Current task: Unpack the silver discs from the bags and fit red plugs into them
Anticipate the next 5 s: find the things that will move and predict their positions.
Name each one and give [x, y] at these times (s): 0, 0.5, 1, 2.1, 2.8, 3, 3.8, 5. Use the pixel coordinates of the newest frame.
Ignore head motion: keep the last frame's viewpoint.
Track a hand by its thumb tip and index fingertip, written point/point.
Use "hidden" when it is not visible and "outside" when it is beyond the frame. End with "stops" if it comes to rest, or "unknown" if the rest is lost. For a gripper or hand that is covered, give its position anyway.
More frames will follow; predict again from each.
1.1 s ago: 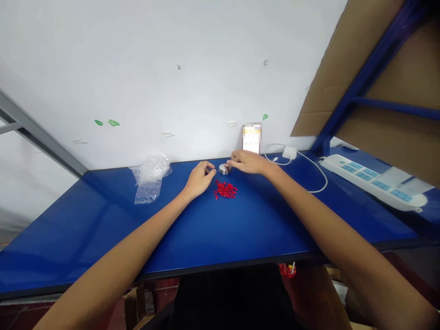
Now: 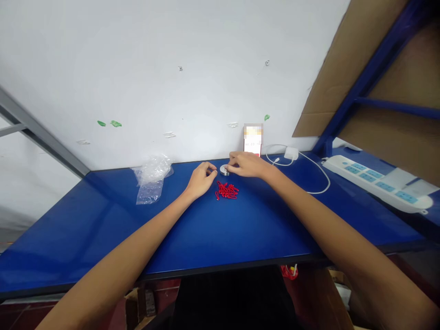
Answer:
right hand: [227, 168]/[234, 173] [230, 169]/[236, 174] [228, 170]/[230, 174] [242, 171]/[229, 169] stops

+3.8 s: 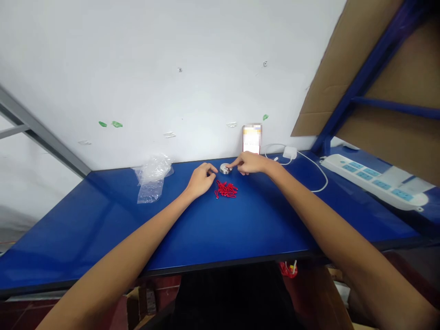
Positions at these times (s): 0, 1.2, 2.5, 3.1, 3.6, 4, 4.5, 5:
right hand: [243, 172]/[228, 168] [241, 171]/[225, 166] [238, 167]/[221, 166] [238, 168]/[221, 167] [236, 170]/[226, 167] [229, 171]/[225, 167] [222, 173]/[221, 166] [221, 173]/[221, 166]

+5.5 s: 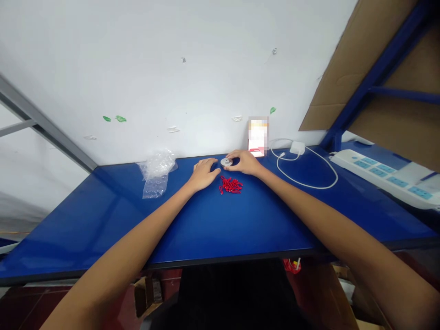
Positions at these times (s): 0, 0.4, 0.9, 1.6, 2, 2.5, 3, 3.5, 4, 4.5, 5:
large silver disc: [226, 162] [226, 162] [227, 161] [233, 152] [233, 151] [237, 148] [227, 160] [226, 161] [228, 161] [226, 159] [225, 159]
small silver disc: hidden hidden hidden [229, 163] [229, 163] [227, 163] [216, 159] [221, 159] hidden hidden hidden
left hand: [219, 169]/[219, 161] [219, 171]/[219, 161] [219, 170]/[219, 162] [227, 170]/[226, 163] [225, 171]/[225, 165] [225, 172]/[226, 164] [220, 158]/[216, 156] [223, 157]/[222, 153] [225, 159]/[226, 156] [223, 153]/[223, 158] [226, 160]/[226, 163]
right hand: [225, 169]/[224, 162] [225, 169]/[225, 162] [225, 167]/[225, 161] [231, 159]/[230, 152] [230, 159]/[230, 152] [233, 154]/[233, 146] [225, 167]/[225, 159] [224, 170]/[223, 163] stops

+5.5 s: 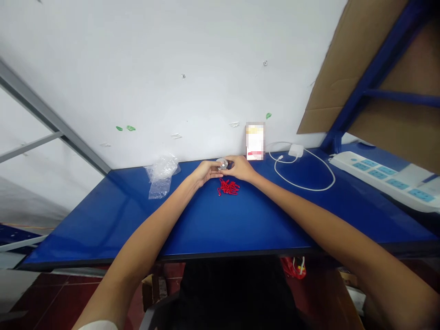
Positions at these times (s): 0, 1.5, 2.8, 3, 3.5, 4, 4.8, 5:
large silver disc: [222, 163] [221, 167] [216, 166] [213, 169] [203, 167] [194, 165] [185, 161] [187, 165]
left hand: [222, 165]/[223, 165] [223, 162]/[220, 166] [218, 163]/[220, 163] [213, 157]/[217, 165] [206, 156]/[204, 161] [197, 154]/[196, 160] [183, 152]/[185, 152] [185, 156]/[186, 157]
right hand: [221, 171]/[220, 168] [217, 173]/[220, 167] [215, 163]/[220, 164] [213, 167]/[217, 166] [220, 160]/[218, 163] [221, 163]/[217, 164] stops

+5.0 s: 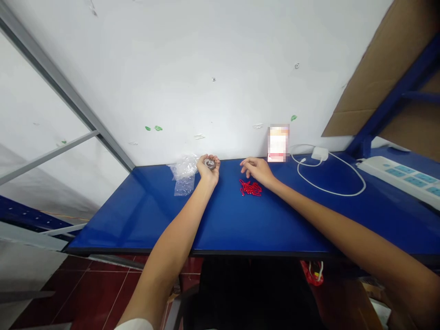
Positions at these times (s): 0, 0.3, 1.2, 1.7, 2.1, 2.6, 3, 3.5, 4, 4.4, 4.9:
large silver disc: [210, 164] [221, 167] [228, 165] [231, 165] [232, 165] [235, 164] [238, 160] stops
left hand: [208, 155]/[209, 156] [223, 158]/[221, 161] [231, 171]/[231, 169] [235, 175]/[238, 167] [238, 182]/[242, 171] [241, 175]/[244, 164] [242, 164]/[241, 163] [243, 163]/[241, 163] [240, 161]/[243, 165] [241, 161]/[243, 163] [239, 159]/[243, 161]
right hand: [244, 165]/[241, 167] [244, 166]/[240, 168] [244, 168]/[240, 170] [241, 174]/[232, 164] [239, 175]/[233, 174] [241, 168]/[240, 166] [240, 164]/[244, 163] [239, 163]/[244, 164] [240, 162]/[245, 166] [240, 162]/[245, 164] [241, 162]/[246, 162]

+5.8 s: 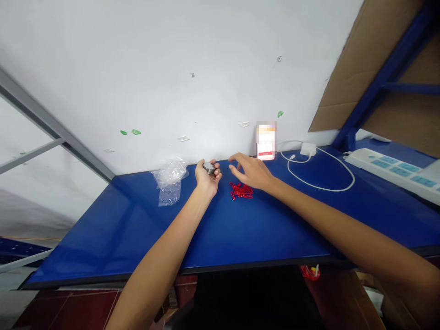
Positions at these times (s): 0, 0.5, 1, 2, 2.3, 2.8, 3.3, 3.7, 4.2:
large silver disc: [209, 169] [209, 167] [220, 171] [216, 172] [214, 172] [215, 173] [216, 168] [226, 166] [229, 165]
left hand: [204, 159]/[213, 161] [207, 157]/[213, 161] [220, 160]/[222, 165] [216, 163]/[218, 166] [217, 163]/[218, 166] [217, 165]/[219, 167] [219, 158]/[222, 164] [232, 169]/[229, 165] [237, 175]/[234, 163]
right hand: [231, 167]/[228, 163] [232, 167]/[229, 163] [230, 169]/[225, 165] [225, 180]/[217, 166] [225, 181]/[214, 173] [227, 182]/[215, 176] [223, 180]/[219, 158] [227, 175]/[219, 155] [232, 172]/[220, 156]

